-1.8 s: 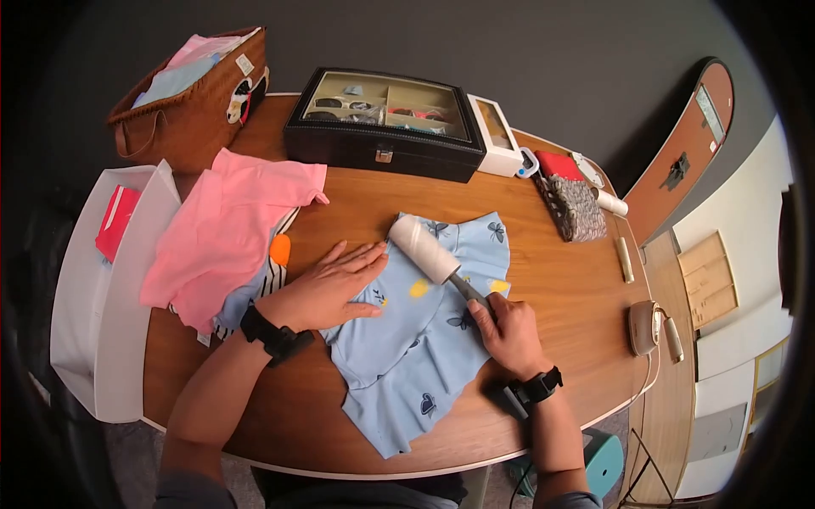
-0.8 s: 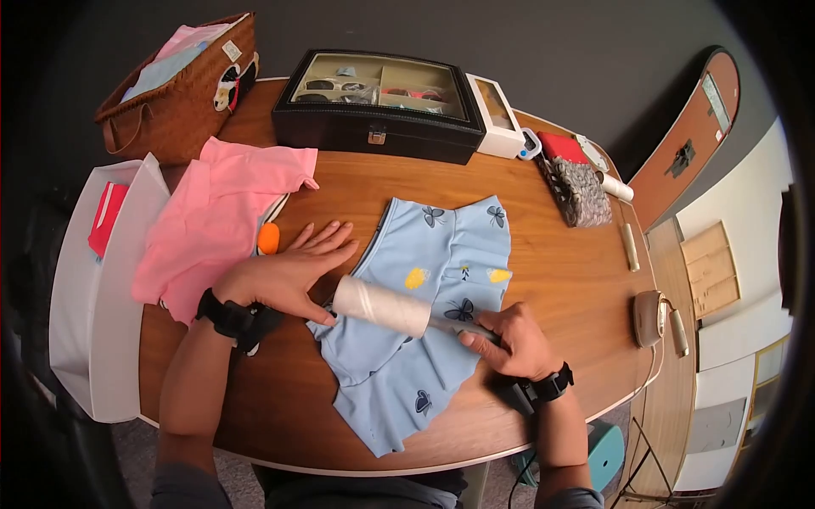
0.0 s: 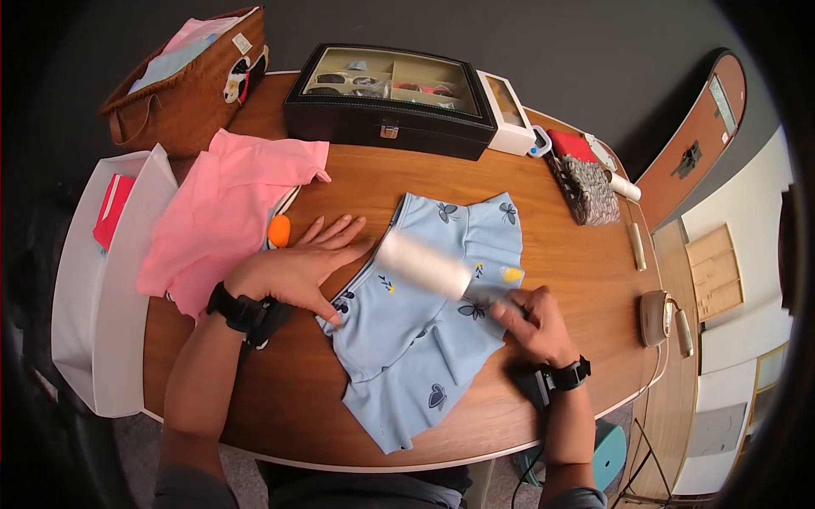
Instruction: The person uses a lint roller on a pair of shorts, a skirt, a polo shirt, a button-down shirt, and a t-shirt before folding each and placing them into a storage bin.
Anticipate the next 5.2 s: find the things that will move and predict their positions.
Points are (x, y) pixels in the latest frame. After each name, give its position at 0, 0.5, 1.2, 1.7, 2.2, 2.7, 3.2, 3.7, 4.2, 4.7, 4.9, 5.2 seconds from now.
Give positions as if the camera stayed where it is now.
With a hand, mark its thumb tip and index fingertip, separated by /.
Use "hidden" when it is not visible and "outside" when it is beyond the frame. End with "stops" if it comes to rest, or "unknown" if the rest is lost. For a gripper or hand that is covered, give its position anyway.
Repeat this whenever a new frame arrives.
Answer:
lint roller with gray handle: (455, 281) (525, 228) (519, 229) (474, 312) (540, 228) (566, 231) stops
light blue patterned skirt: (423, 314) (423, 314) (423, 314) (423, 314) (423, 314) (423, 314) (445, 317) (430, 290) (433, 283) (437, 328) (414, 301) (411, 298)
right hand: (493, 311)/(513, 322) (539, 263)/(547, 288) (532, 267)/(540, 290) (515, 316)/(527, 330) (557, 259)/(561, 287) (568, 260)/(576, 284) (507, 310)/(519, 312) (464, 371)/(470, 318) (470, 362)/(471, 350) (521, 285)/(502, 291) (523, 274)/(498, 266) (473, 317)/(471, 279)

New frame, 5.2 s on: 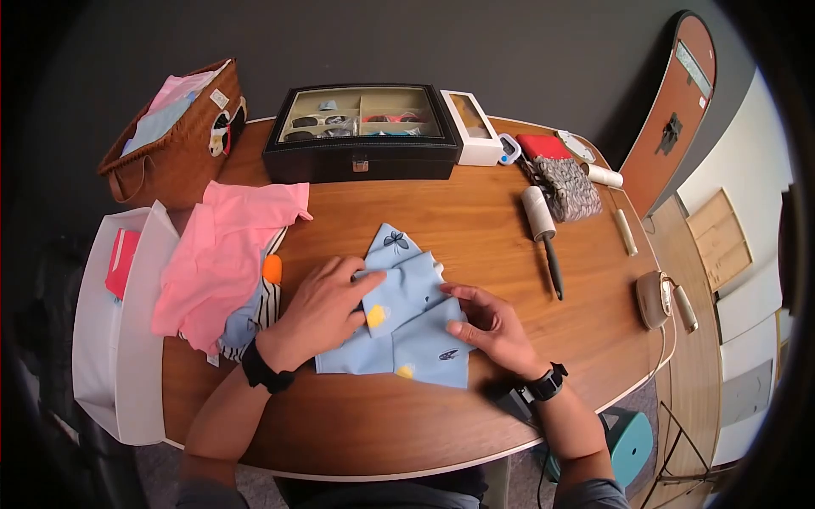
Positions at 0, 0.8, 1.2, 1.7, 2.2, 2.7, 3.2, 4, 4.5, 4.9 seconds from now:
light blue patterned skirt: (396, 316) (394, 321) (403, 329) (401, 342) (418, 372) (419, 397) (354, 427) (83, 261) (88, 215) (131, 251)
left hand: (363, 296)/(362, 280) (368, 316)/(325, 288) (380, 311)/(350, 311) (328, 369)/(359, 310) (383, 372)/(418, 367) (390, 444)/(423, 422) (303, 425)/(346, 379) (62, 233)/(73, 219) (58, 207)/(73, 200) (123, 262)/(130, 263)
right hand: (450, 326)/(447, 291) (447, 327)/(449, 298) (456, 314)/(457, 294) (464, 307)/(463, 292) (466, 302)/(465, 292) (478, 289)/(469, 289) (477, 288)/(469, 292) (477, 289)/(472, 294) stops

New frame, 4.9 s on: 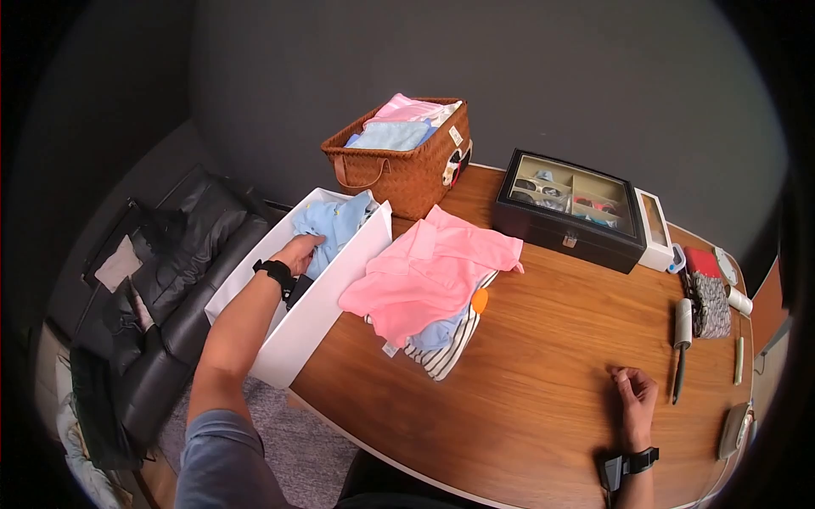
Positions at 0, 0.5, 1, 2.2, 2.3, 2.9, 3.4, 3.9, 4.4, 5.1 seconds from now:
pink polo shirt: (428, 270) (428, 270) (428, 270) (438, 271) (440, 271) (579, 418) (606, 435) (599, 406) (637, 382) (592, 364)
left hand: (322, 233)/(325, 237) (341, 267)/(338, 277) (365, 252)/(373, 238) (406, 244)/(407, 240) (412, 240)/(416, 234) (590, 398)/(613, 373) (575, 414)/(569, 384) (567, 322)/(563, 309) (514, 339)/(514, 328) (519, 245)/(508, 231)
right hand: (621, 374)/(616, 375) (618, 375)/(615, 379) (616, 377)/(613, 380) (613, 379)/(611, 385) (613, 380)/(612, 386) (631, 400)/(648, 377) (677, 410)/(681, 413) (663, 418)/(685, 384) (754, 377)/(765, 361) (734, 320)/(732, 322)

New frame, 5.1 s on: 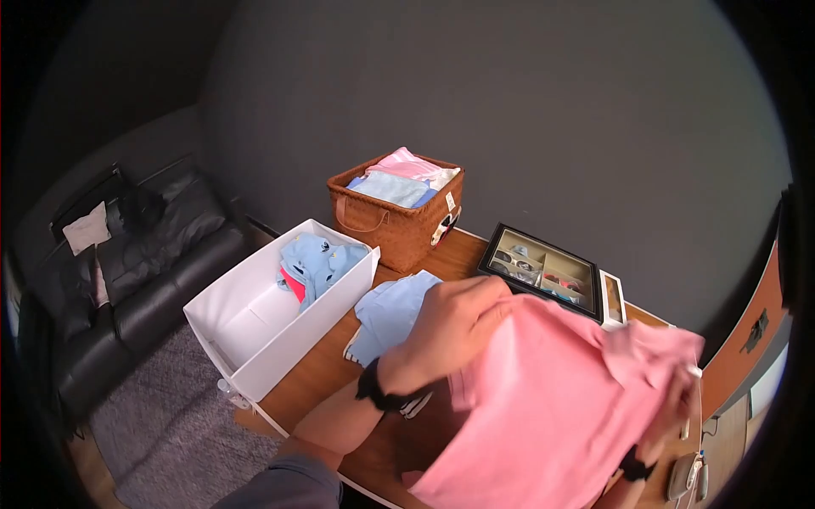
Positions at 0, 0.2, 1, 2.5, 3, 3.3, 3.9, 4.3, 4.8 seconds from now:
lint roller with gray handle: (649, 392) (649, 392) (649, 392) (649, 392) (649, 392) (649, 392) (605, 383) (616, 370) (552, 404)
pink polo shirt: (554, 407) (514, 418) (516, 427) (515, 432) (515, 432) (515, 432) (515, 432) (527, 429) (531, 430)
left hand: (514, 312)/(506, 300) (473, 322)/(462, 307) (484, 427)/(509, 372) (485, 429)/(507, 374) (488, 428)/(507, 374) (485, 429)/(506, 374) (487, 426)/(508, 377) (488, 422)/(507, 383) (482, 427)/(507, 377)
right hand: (677, 380)/(675, 382) (615, 373)/(629, 376) (556, 428)/(589, 398) (559, 431)/(598, 407) (561, 432)/(599, 407) (623, 415)/(640, 412) (617, 411)/(624, 417) (630, 392)/(637, 390) (590, 425)/(594, 437)

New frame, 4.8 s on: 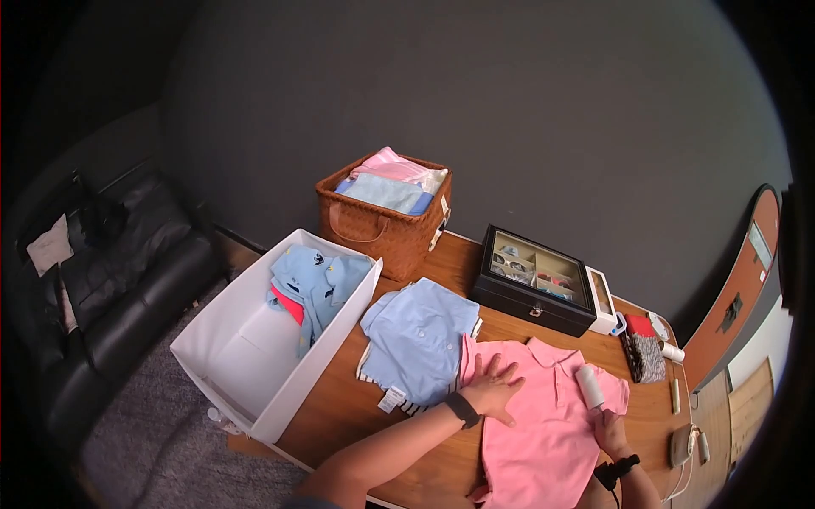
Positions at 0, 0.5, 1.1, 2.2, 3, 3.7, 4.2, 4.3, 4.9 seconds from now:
lint roller with gray handle: (595, 401) (625, 393) (638, 402) (643, 433) (604, 457) (619, 481) (608, 454) (609, 450) (622, 435)
pink polo shirt: (542, 422) (534, 433) (534, 433) (545, 437) (538, 437) (542, 434) (543, 430) (542, 430) (548, 440)
right hand: (598, 411)/(601, 421) (621, 407)/(624, 415) (633, 410)/(636, 419) (622, 468)/(633, 462) (581, 485)/(593, 481) (609, 503)/(617, 505) (596, 475)/(604, 477) (600, 471)/(607, 473) (607, 453)/(610, 453)

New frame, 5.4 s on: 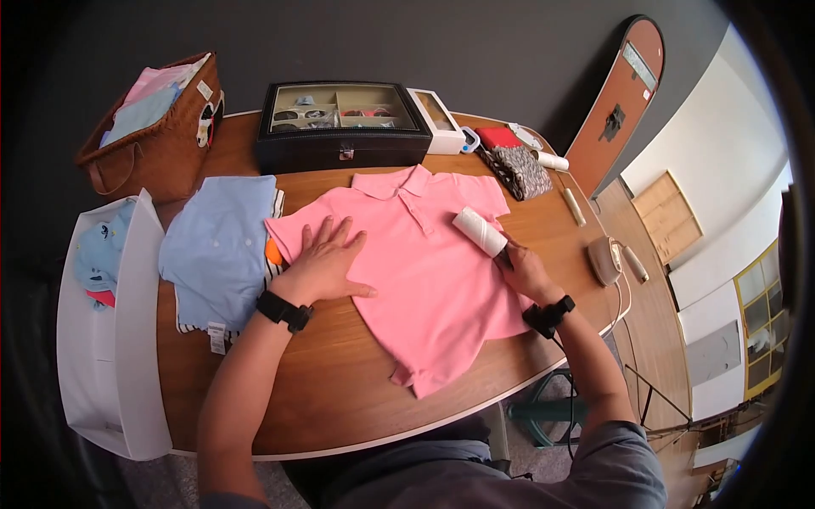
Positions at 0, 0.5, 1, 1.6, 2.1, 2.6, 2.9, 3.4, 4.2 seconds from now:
lint roller with gray handle: (494, 244) (542, 291) (449, 228) (478, 221) (422, 203) (489, 240) (475, 227) (477, 268) (482, 253)
pink polo shirt: (423, 274) (417, 273) (417, 273) (417, 281) (407, 285) (419, 281) (425, 289) (407, 290) (429, 291)
left hand: (370, 297)/(360, 234) (360, 281)/(346, 236) (364, 284)/(353, 237) (378, 324)/(359, 298) (371, 288)/(379, 267) (363, 315)/(351, 285) (389, 334)/(372, 318) (370, 325)/(335, 257) (374, 357)/(336, 350)
right hand: (497, 259)/(500, 249) (545, 297)/(543, 282) (460, 241)/(467, 254) (482, 235)/(489, 234) (444, 218)/(446, 214) (492, 257)/(497, 238) (483, 238)/(477, 217) (489, 283)/(498, 281) (490, 262)/(495, 253)

